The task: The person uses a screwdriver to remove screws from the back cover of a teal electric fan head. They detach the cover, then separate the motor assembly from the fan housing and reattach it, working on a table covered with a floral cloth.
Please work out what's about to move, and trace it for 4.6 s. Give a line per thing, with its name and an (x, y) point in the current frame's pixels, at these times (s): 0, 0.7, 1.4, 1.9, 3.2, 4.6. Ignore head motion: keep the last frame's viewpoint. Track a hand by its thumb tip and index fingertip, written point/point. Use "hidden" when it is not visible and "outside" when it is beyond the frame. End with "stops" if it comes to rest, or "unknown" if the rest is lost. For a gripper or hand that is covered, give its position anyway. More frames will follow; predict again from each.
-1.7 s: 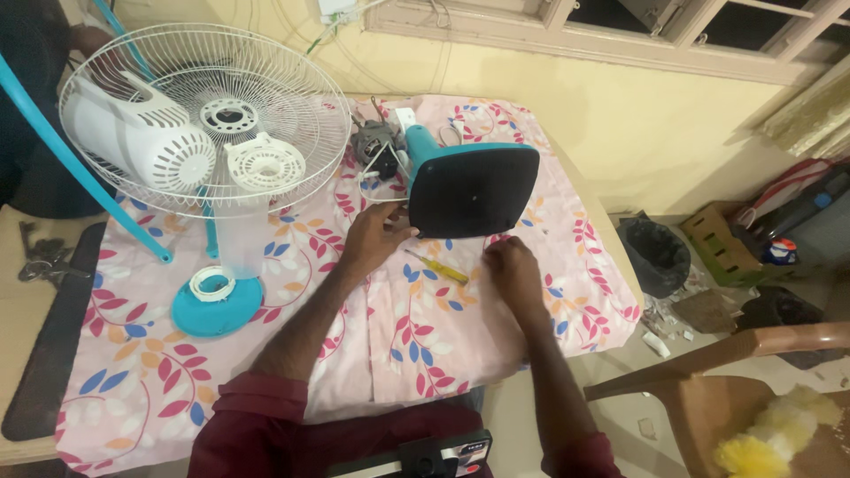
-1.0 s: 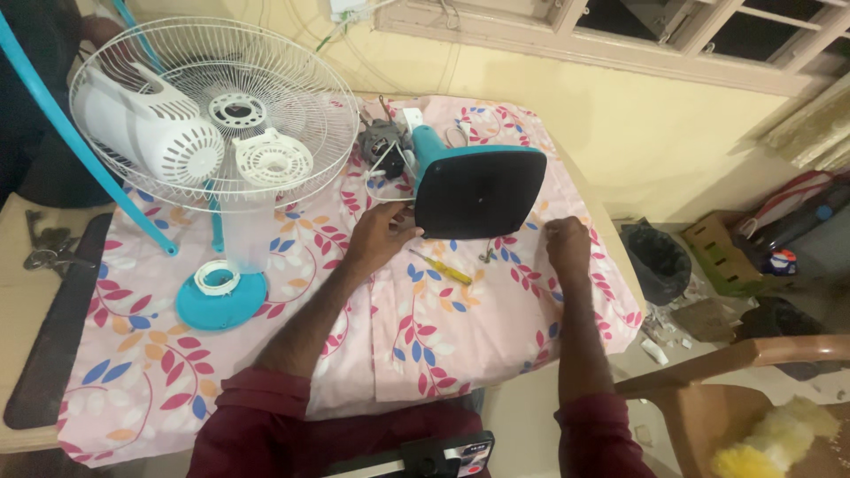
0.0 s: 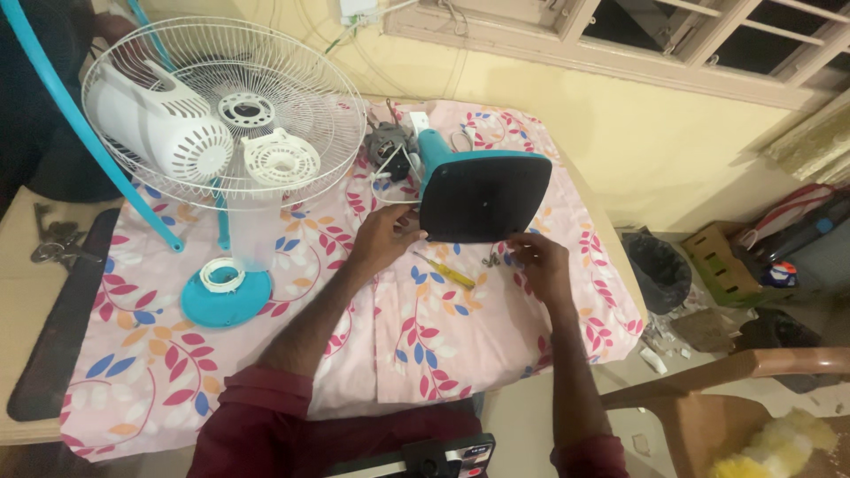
teal fan base with neck: (477, 190) (488, 174) (503, 163) (537, 163) (545, 173) (545, 173)
grey fan motor with white bracket: (389, 149) (389, 149) (389, 149) (389, 149) (386, 163) (405, 156)
left hand: (424, 235)/(418, 205) (435, 256)/(445, 228) (415, 228)/(413, 221) (396, 208)/(393, 192) (396, 204)/(373, 173) (409, 166)/(400, 159)
right hand: (523, 258)/(515, 245) (455, 212)/(522, 169) (497, 187)/(544, 147) (546, 188)/(579, 157) (438, 183)/(431, 181) (414, 163)/(408, 159)

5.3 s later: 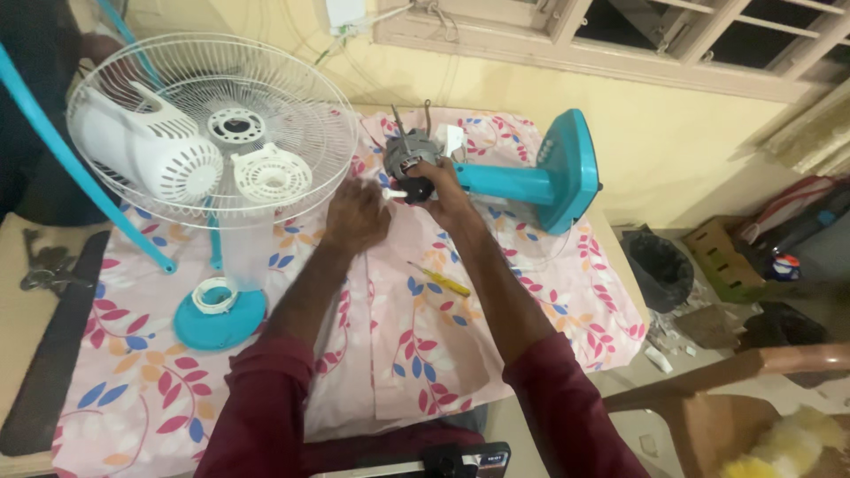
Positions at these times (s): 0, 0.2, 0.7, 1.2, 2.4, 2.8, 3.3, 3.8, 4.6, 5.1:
teal fan base with neck: (547, 179) (547, 179) (547, 179) (547, 179) (546, 177) (546, 171) (544, 164) (546, 165) (538, 163) (520, 163)
grey fan motor with white bracket: (413, 163) (406, 174) (403, 203) (391, 212) (390, 213) (386, 212) (382, 212) (376, 204) (380, 202) (364, 214)
left hand: (386, 206)/(380, 194) (379, 203)/(372, 181) (383, 182)/(392, 191) (386, 193)/(381, 180) (399, 246)/(382, 183) (397, 248)/(380, 184) (392, 246)/(379, 183) (388, 239)/(372, 180) (395, 230)/(375, 179) (384, 245)/(357, 189)
right hand: (416, 170)/(414, 158) (410, 179)/(418, 168) (395, 209)/(416, 202) (406, 225)/(413, 207) (496, 189)/(492, 188) (499, 179)/(493, 176) (502, 174)/(495, 170) (499, 168)/(498, 169) (497, 173)/(496, 167) (473, 185)/(477, 174)

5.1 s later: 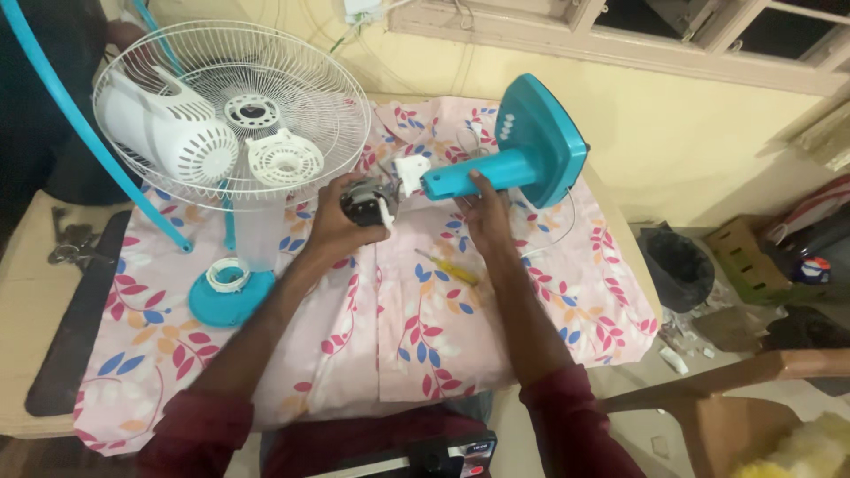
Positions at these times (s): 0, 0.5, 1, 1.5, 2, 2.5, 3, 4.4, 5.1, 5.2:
teal fan base with neck: (523, 154) (498, 162) (505, 167) (510, 169) (513, 165) (506, 156) (502, 145) (505, 163) stops
grey fan motor with white bracket: (367, 202) (348, 225) (359, 224) (362, 226) (355, 227) (350, 229) stops
left hand: (386, 234)/(361, 177) (360, 255)/(338, 196) (392, 231)/(364, 179) (391, 218)/(385, 178) (386, 224)/(388, 173) (387, 225)/(392, 177) (382, 232)/(397, 184) (379, 215)/(375, 166) (382, 217)/(381, 174) (383, 221)/(384, 177)
right hand: (476, 177)/(481, 166) (451, 189)/(460, 177) (455, 192)/(464, 182) (460, 188)/(466, 182) (464, 184)/(466, 174) (460, 182)/(464, 167) (465, 173)/(464, 164) (470, 178)/(466, 174) (459, 179)/(466, 172) (462, 178)/(469, 170)

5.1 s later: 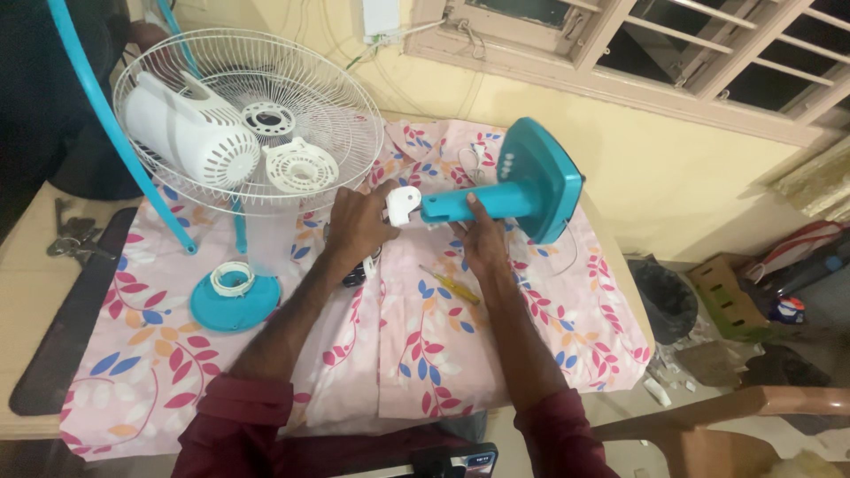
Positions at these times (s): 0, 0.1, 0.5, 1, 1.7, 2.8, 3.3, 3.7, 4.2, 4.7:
teal fan base with neck: (523, 187) (519, 185) (526, 187) (521, 187) (527, 186) (526, 179) (526, 171) (522, 162) (515, 184) (516, 180)
left hand: (397, 232)/(399, 190) (397, 235)/(401, 194) (405, 239)/(407, 196) (353, 170)/(365, 153) (401, 228)/(404, 197) (401, 242)/(401, 193) (402, 240)/(403, 195) (402, 246)/(409, 199) (397, 236)/(402, 195) (398, 238)/(403, 199)

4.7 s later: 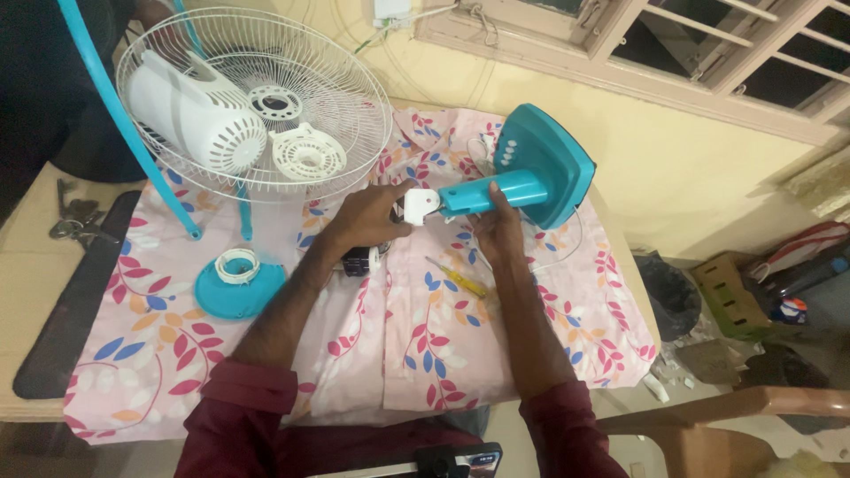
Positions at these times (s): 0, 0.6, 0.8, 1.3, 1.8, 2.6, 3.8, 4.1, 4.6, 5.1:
teal fan base with neck: (530, 175) (560, 179) (573, 191) (547, 186) (566, 189) (561, 198) (566, 213) (559, 213) stops
grey fan motor with white bracket: (364, 239) (365, 238) (366, 237) (365, 239) (366, 239) (363, 234) (393, 200) (395, 209) (390, 209) (387, 207)
left hand: (408, 231)/(413, 191) (406, 227)/(406, 179) (406, 228)/(412, 184) (410, 235)/(417, 188) (411, 237)/(415, 188) (397, 226)/(357, 218) (407, 225)/(375, 188) (398, 242)/(382, 198) (363, 212)/(377, 191) (411, 241)/(438, 223)
right hand: (494, 189)/(492, 181) (500, 216)/(518, 178) (498, 217)/(517, 187) (543, 190)/(505, 188) (522, 193)/(521, 186) (522, 190)/(516, 188) (529, 204)/(519, 190) (521, 209)/(516, 194) (521, 209)/(513, 195) (521, 209)/(506, 196)

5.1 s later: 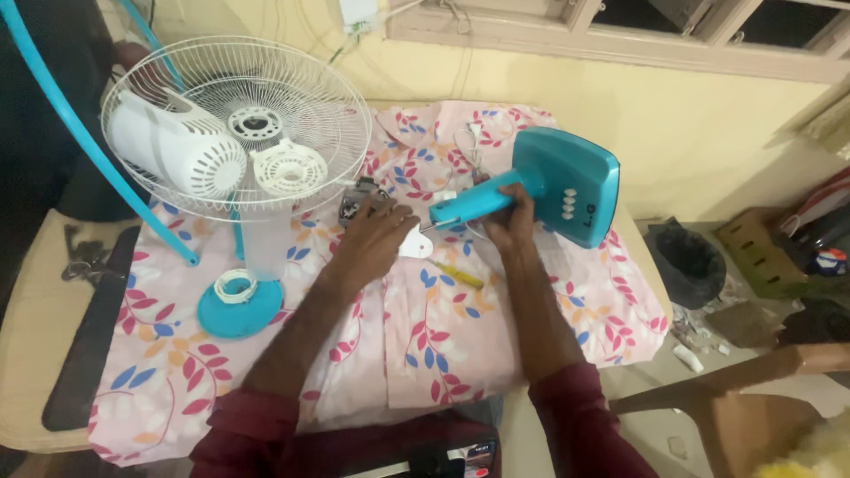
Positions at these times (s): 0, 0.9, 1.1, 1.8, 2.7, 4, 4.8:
teal fan base with neck: (542, 189) (543, 190) (542, 190) (542, 190) (540, 190) (538, 192) (526, 171)
left hand: (394, 238)/(418, 216) (377, 235)/(381, 201) (364, 254)/(372, 179) (390, 248)/(386, 205) (366, 197)/(379, 179) (381, 195)/(391, 188) (360, 208)/(383, 168)
right hand: (504, 190)/(488, 179) (505, 189)/(493, 176) (504, 189)/(485, 177) (505, 189)/(485, 177) (504, 192)/(493, 179) (502, 193)/(493, 180) (493, 167)/(486, 174)

